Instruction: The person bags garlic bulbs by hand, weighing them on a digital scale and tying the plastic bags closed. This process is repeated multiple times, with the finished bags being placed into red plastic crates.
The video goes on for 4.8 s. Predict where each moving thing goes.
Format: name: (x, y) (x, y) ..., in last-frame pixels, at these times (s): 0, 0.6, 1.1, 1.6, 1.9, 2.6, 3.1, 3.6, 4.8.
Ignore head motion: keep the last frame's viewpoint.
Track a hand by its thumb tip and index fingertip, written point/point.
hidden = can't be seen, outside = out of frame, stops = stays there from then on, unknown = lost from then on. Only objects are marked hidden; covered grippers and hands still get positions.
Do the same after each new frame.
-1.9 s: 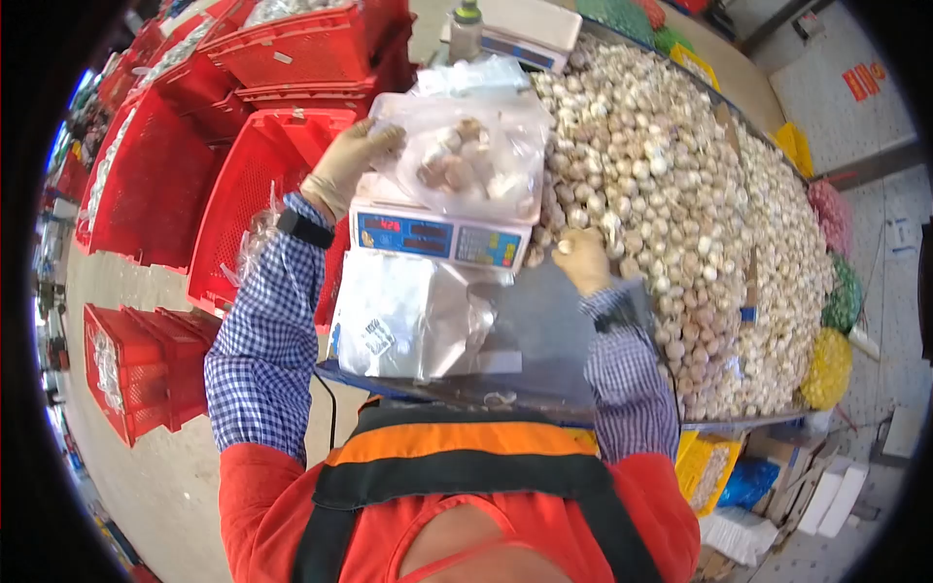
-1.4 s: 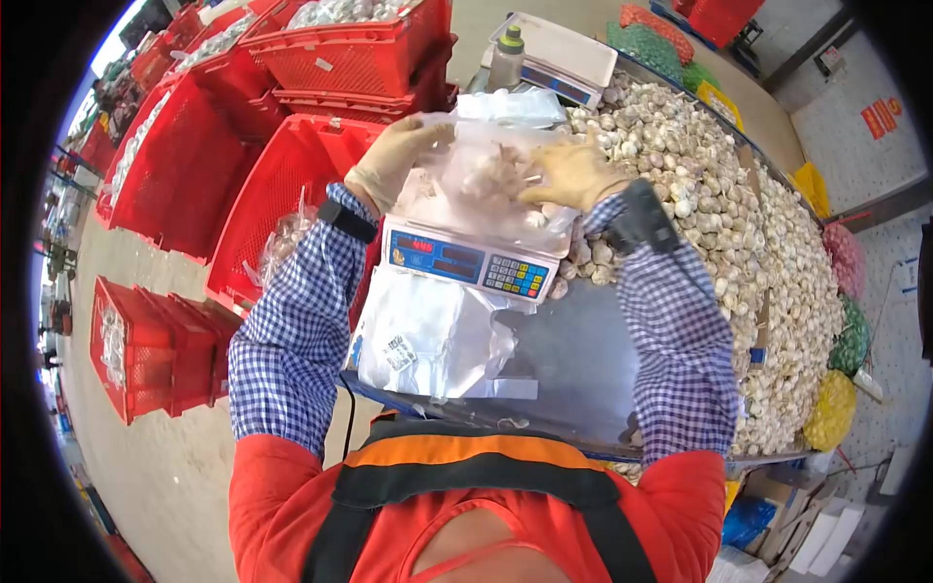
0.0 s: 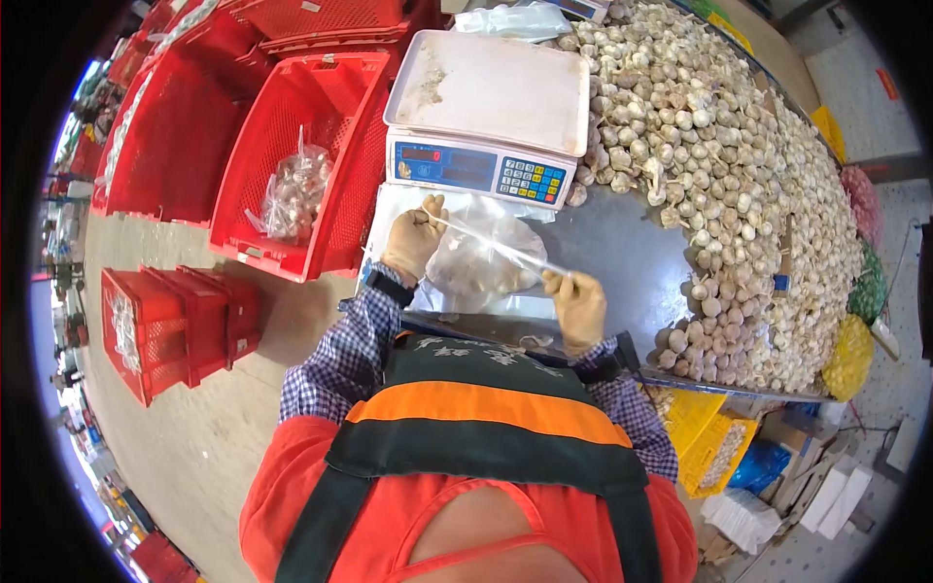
clear plastic bag of garlic: (481, 257) (482, 257) (490, 68) (477, 52) (485, 77) (260, 169) (274, 206) stops
clear plastic bag of garlic: hidden hidden hidden hidden hidden (446, 255) (456, 259) (471, 260) (638, 294)
left hand: (417, 207)/(430, 195) (449, 188)/(470, 182) outside outside (508, 46)/outside (377, 157)/(387, 138) (434, 250)/(439, 246) (475, 278)/(486, 223) (630, 269)/(627, 260)
right hand: (560, 278)/(546, 285) (511, 287)/(501, 292) (648, 18)/(610, 35) (630, 68)/(622, 58) (564, 216)/(555, 213) (512, 252)/(513, 250) (502, 244)/(510, 248) (495, 253)/(504, 259) (685, 281)/(664, 278)

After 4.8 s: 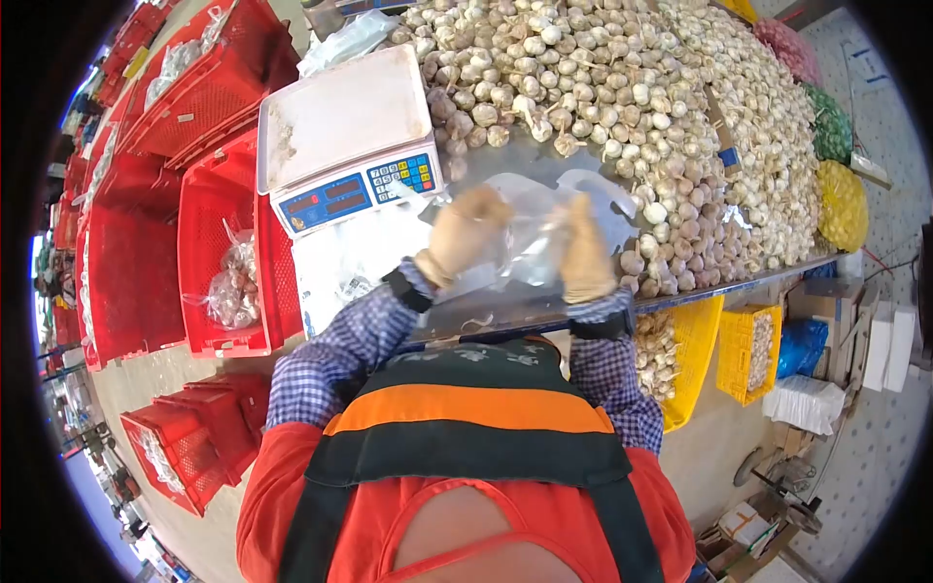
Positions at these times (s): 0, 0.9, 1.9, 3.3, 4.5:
clear plastic bag of garlic: (532, 236) (574, 184) (569, 182) (344, 96) (312, 112)
left hand: (508, 216)/(502, 209) (561, 172)/(550, 165) (522, 158)/(525, 153) (265, 90)/(280, 81) (222, 135)/(237, 133)
right hand: (576, 200)/(555, 207) (603, 191)/(599, 183) (626, 186)/(621, 174) (415, 55)/(416, 67) (486, 162)/(491, 140)

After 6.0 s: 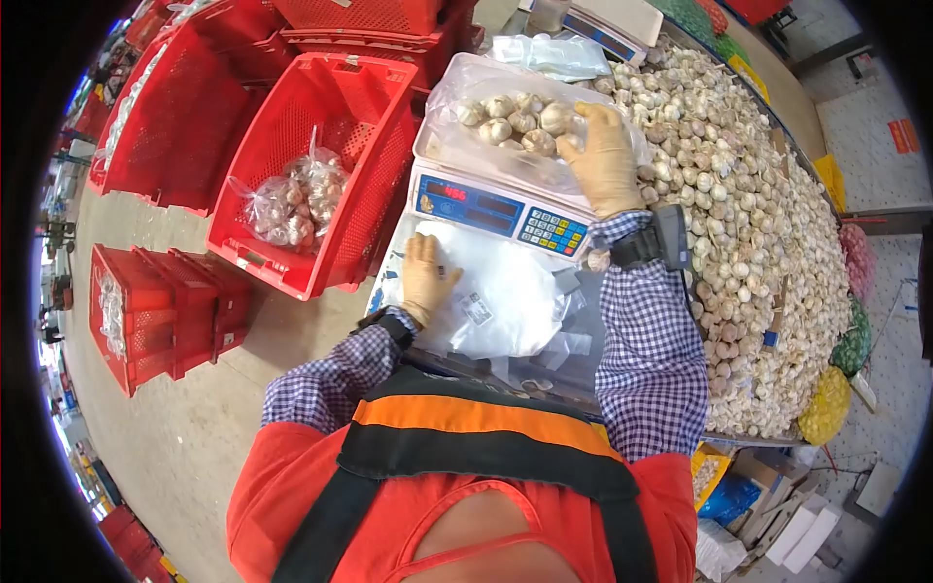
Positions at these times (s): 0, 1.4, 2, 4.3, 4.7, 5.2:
clear plastic bag of garlic: (518, 125) (522, 146) (561, 140) hidden (310, 201) (310, 201)
clear plastic bag of garlic: hidden hidden hidden (486, 313) (509, 317) (557, 364)
left hand: (453, 270)/(427, 233) (428, 114)/(429, 117) (560, 125)/(571, 70) (399, 195)/(400, 173) (508, 256)/(505, 252) (592, 342)/(584, 329)
right hand: (566, 130)/(584, 112) (641, 185)/(640, 167) (661, 143)/(649, 108) (535, 313)/(543, 310) (573, 300)/(559, 298) (598, 326)/(585, 332)

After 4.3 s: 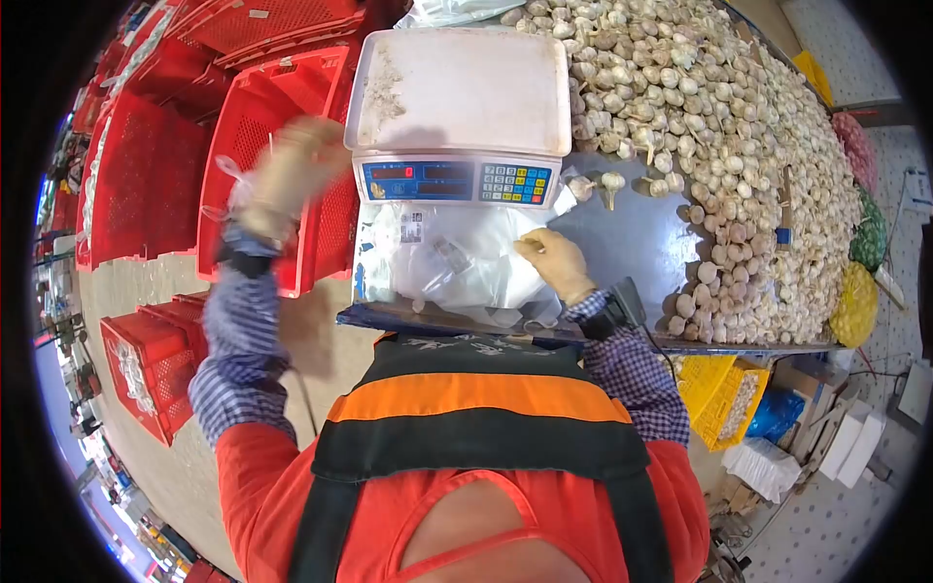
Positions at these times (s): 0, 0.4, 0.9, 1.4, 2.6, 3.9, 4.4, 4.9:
clear plastic bag of garlic: (466, 259) (489, 257) (547, 295) (617, 271) (663, 270) (665, 201) (681, 191) (680, 195)
left hand: (336, 163)/(334, 143) (466, 193)/(465, 190) (580, 263)/(567, 251) (638, 275)/(630, 259) (634, 229)/(654, 195) (643, 168)/(653, 154) (688, 153)/(681, 152) (715, 159)/(684, 146)
right hand: (517, 247)/(526, 243) (552, 224)/(538, 225) (582, 244)/(572, 255) (659, 267)/(642, 267) (713, 271)/(708, 270) (696, 220)/(711, 214) (707, 201)/(734, 191) (706, 205)/(716, 186)

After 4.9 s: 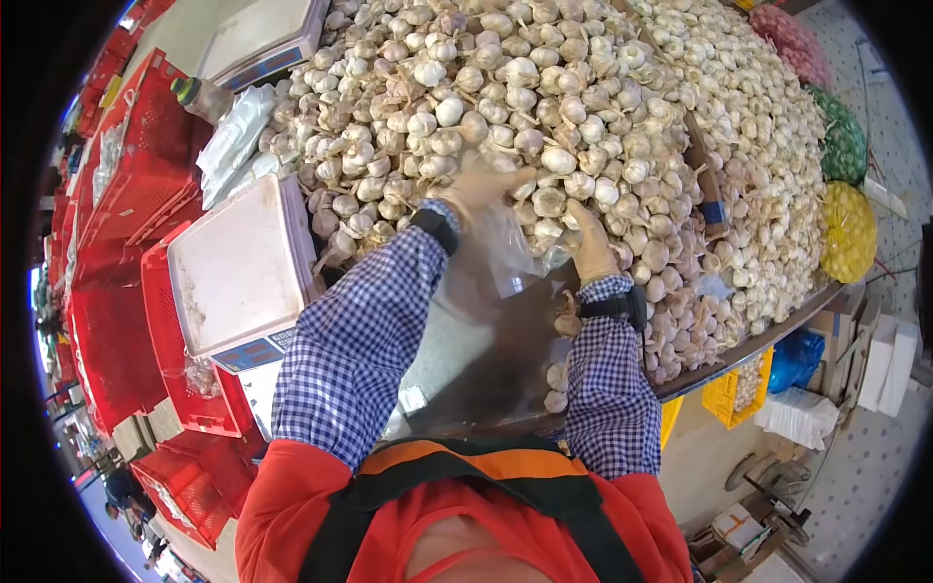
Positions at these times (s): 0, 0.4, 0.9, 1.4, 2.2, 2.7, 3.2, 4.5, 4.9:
clear plastic bag of garlic: (513, 245) (520, 271) (497, 308) (481, 383) (444, 337) (170, 347) (169, 336) stops
garlic bulb: hidden hidden hidden hidden hidden hidden hidden (319, 352) (348, 328)
left hand: (532, 182)/(502, 173) (511, 267)/(509, 235) (438, 353)/(408, 268) (452, 367)/(457, 316) (304, 348)/(313, 294) (93, 361)/(84, 328) (131, 368)/(138, 348) (124, 346)/(117, 323) (134, 344)/(140, 333)
right hand: (566, 232)/(572, 200) (535, 280)/(538, 237) (597, 311)/(603, 291) (484, 395)/(493, 358) (543, 356)/(547, 348) (252, 293)/(236, 271) (376, 327)/(371, 301) (307, 326)/(317, 306) (368, 327)/(362, 295)

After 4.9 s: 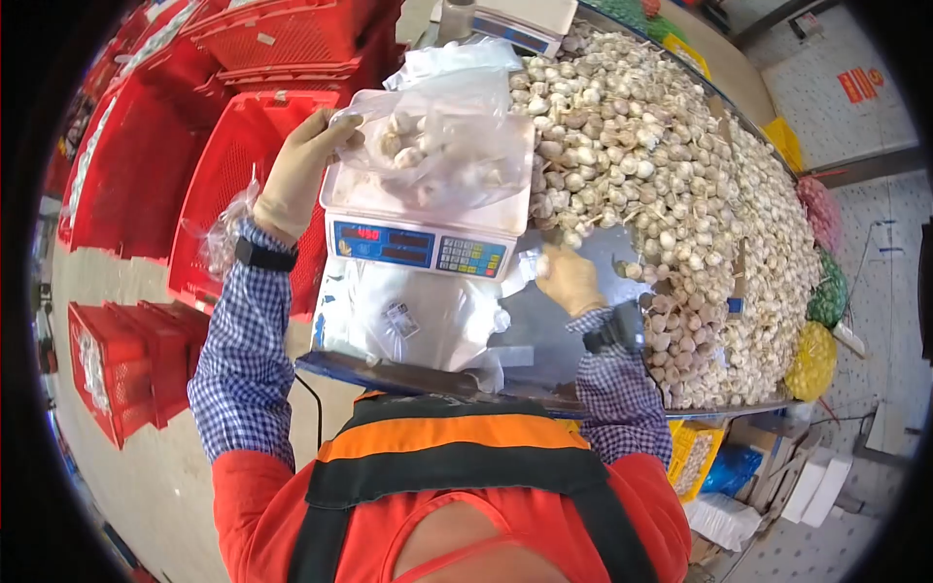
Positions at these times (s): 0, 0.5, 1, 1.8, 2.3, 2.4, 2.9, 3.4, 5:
clear plastic bag of garlic: (434, 150) (422, 142) (468, 150) (449, 160) (452, 186) (465, 176) (376, 151) (252, 232) (252, 232)
empty clear plastic bag: hidden hidden hidden hidden hidden hidden (409, 309) (439, 330) (595, 398)
left hand: (349, 122)/(361, 122) (316, 119)/(338, 99) (426, 152)/(450, 128) (421, 70)/(416, 65) (474, 136)/(496, 135) (459, 126)/(477, 131) (205, 88)/(239, 68) (437, 303)/(426, 276) (599, 358)/(621, 330)
right hand: (540, 274)/(547, 249) (461, 146)/(474, 137) (551, 129)/(570, 120) (519, 189)/(501, 196) (476, 149)/(461, 124) (493, 139)/(484, 123) (513, 230)/(510, 204) (480, 319)/(481, 315) (621, 356)/(620, 349)

